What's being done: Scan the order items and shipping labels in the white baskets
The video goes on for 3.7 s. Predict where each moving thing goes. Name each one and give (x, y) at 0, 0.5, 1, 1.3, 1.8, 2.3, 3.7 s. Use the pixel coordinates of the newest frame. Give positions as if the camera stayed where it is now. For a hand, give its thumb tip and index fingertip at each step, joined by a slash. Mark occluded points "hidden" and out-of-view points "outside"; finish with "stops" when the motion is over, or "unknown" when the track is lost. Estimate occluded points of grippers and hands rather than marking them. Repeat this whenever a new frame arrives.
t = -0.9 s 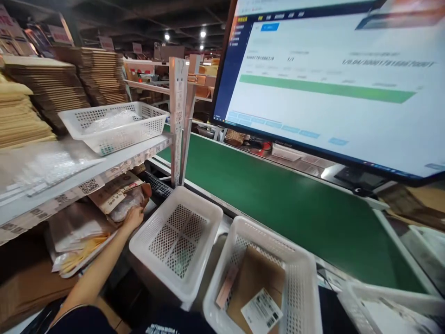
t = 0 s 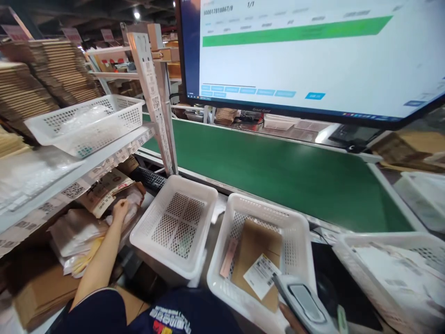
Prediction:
grey handheld barcode scanner: hidden (171, 227) (139, 227) (155, 240) (249, 294) outside outside
empty white plastic basket: (175, 224) (175, 224) (175, 224) (175, 224) (176, 220) (195, 227) (273, 278)
clear bubble wrap pouch: (129, 203) (128, 204) (129, 216) (143, 221) (257, 257) (268, 276) hidden
left hand: (128, 202)/(129, 204) (129, 205)/(130, 206) (133, 203)/(143, 205) (130, 207)/(128, 204) (147, 212)/(140, 212) (153, 219)/(143, 223) (215, 224)/(215, 224)

